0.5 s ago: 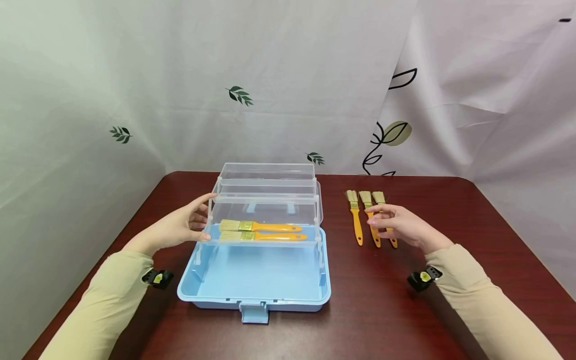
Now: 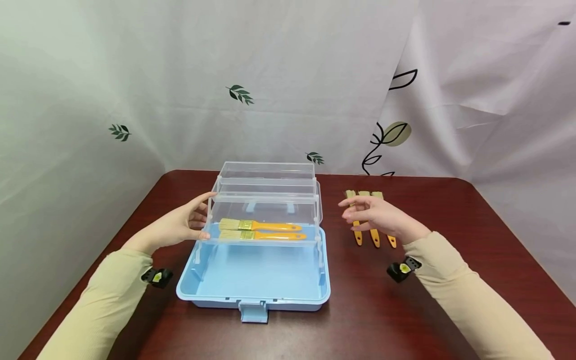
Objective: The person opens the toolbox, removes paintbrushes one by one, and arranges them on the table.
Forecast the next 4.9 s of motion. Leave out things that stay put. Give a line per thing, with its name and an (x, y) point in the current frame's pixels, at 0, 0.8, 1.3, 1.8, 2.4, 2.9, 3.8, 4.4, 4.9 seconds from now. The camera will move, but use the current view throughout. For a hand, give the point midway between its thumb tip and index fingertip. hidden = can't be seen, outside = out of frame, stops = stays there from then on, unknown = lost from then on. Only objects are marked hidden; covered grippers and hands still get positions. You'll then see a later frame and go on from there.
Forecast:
right hand: (339, 213) (290, 217) (269, 220) (264, 225) stops

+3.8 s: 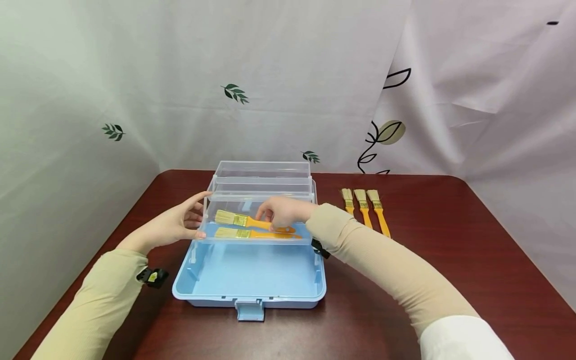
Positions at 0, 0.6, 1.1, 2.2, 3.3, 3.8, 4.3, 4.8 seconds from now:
yellow-handled paintbrush: (255, 223) (255, 222) (255, 222) (252, 209) (269, 210) (279, 211) (290, 210) (304, 208)
right hand: (257, 228) (257, 227) (257, 227) (254, 217) (272, 220) (282, 218) (291, 220) (304, 220)

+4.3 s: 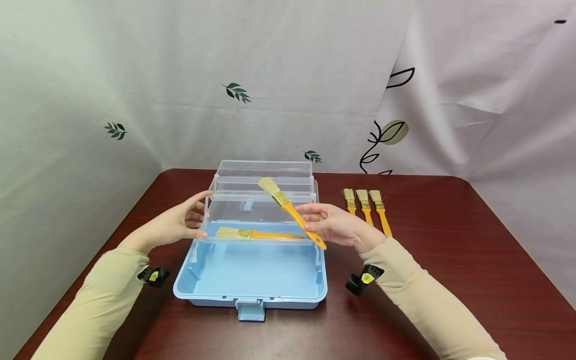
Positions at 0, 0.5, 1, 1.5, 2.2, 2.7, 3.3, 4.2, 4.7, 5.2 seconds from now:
yellow-handled paintbrush: (292, 210) (304, 209) (323, 211) (344, 208) (388, 202) (396, 208) (402, 212) (397, 215) stops
right hand: (292, 220) (305, 220) (325, 220) (347, 216) (392, 207) unknown

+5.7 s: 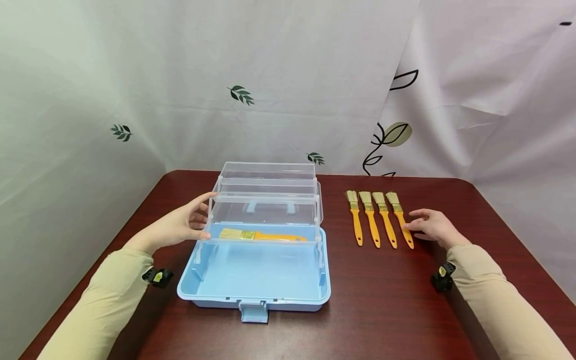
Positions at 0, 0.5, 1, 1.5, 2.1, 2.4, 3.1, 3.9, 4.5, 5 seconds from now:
right hand: (406, 222) (401, 216) (386, 216) (367, 221) (335, 218) (322, 212) (285, 210) (267, 227) (266, 233) (266, 236)

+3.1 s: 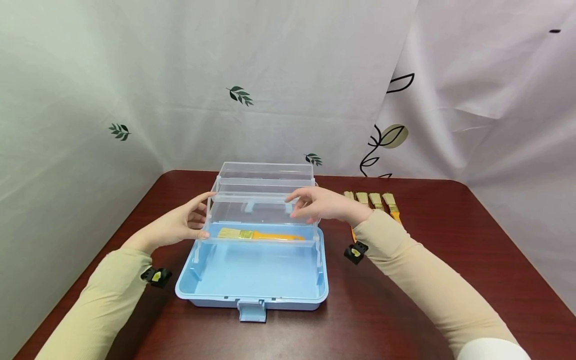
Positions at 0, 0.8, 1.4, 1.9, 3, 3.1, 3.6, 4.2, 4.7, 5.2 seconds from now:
yellow-handled paintbrush: (262, 236) (262, 236) (262, 236) (262, 236) (262, 234) (262, 233) (262, 227) (265, 213) (274, 208) (290, 212)
right hand: (284, 210) (265, 226) (264, 233) (264, 235) (264, 236) (264, 235) (262, 230) (264, 217) (275, 213) (291, 219)

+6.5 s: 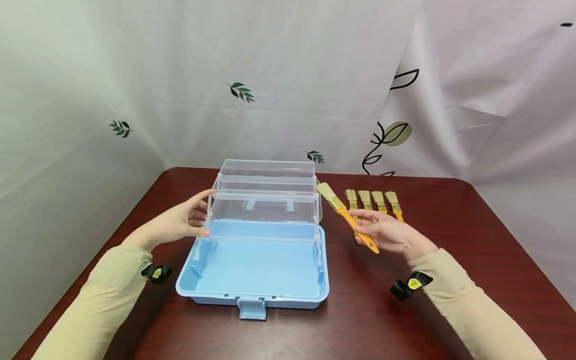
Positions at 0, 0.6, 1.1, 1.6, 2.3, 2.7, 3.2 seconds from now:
yellow-handled paintbrush: (347, 216) (374, 219) (399, 213) (407, 215) (416, 217) stops
right hand: (348, 222) (377, 222) (402, 216) unknown

